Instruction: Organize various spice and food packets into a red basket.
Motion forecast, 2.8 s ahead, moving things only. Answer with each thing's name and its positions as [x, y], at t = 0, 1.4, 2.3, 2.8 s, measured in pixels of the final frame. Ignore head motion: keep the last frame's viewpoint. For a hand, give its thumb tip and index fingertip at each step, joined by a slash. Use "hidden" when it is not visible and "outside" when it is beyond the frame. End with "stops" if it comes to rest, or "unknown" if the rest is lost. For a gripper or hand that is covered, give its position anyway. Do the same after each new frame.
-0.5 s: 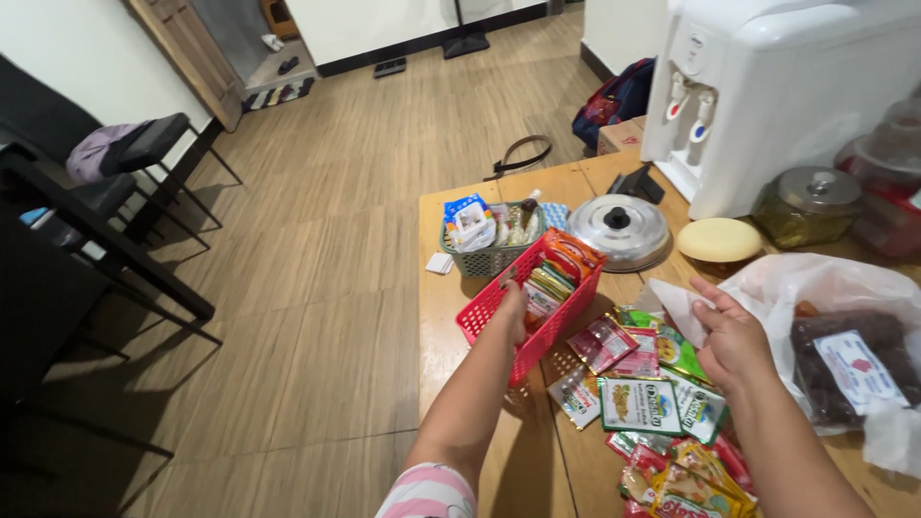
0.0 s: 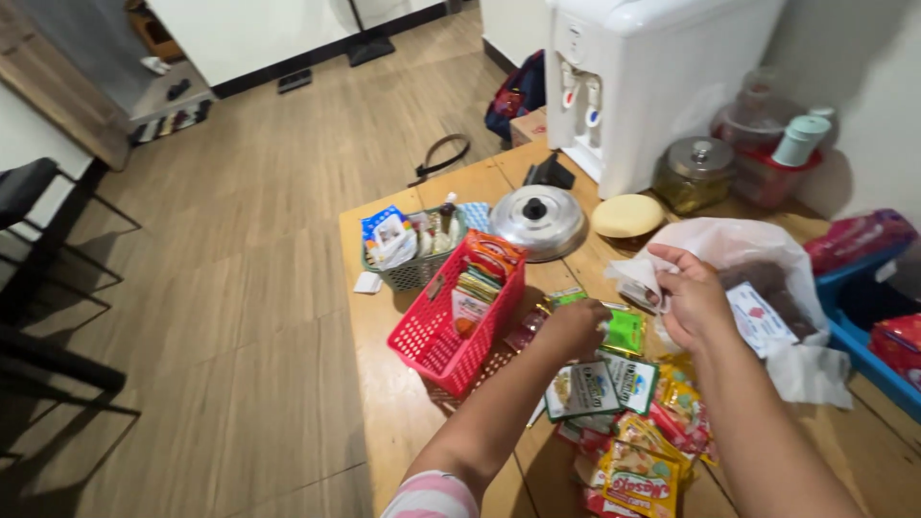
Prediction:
white wiping tissue: [638, 278] [529, 318] [510, 361] [522, 321]
white and green seasoning packet: [581, 390] [512, 346] [501, 339] [500, 343]
left hand: [601, 334]/[609, 318] [494, 303]/[560, 310] [506, 320]/[535, 328] [461, 315]/[533, 297]
right hand: [656, 270]/[651, 249] [507, 343]/[538, 314] [494, 367]/[504, 352] [488, 387]/[506, 312]

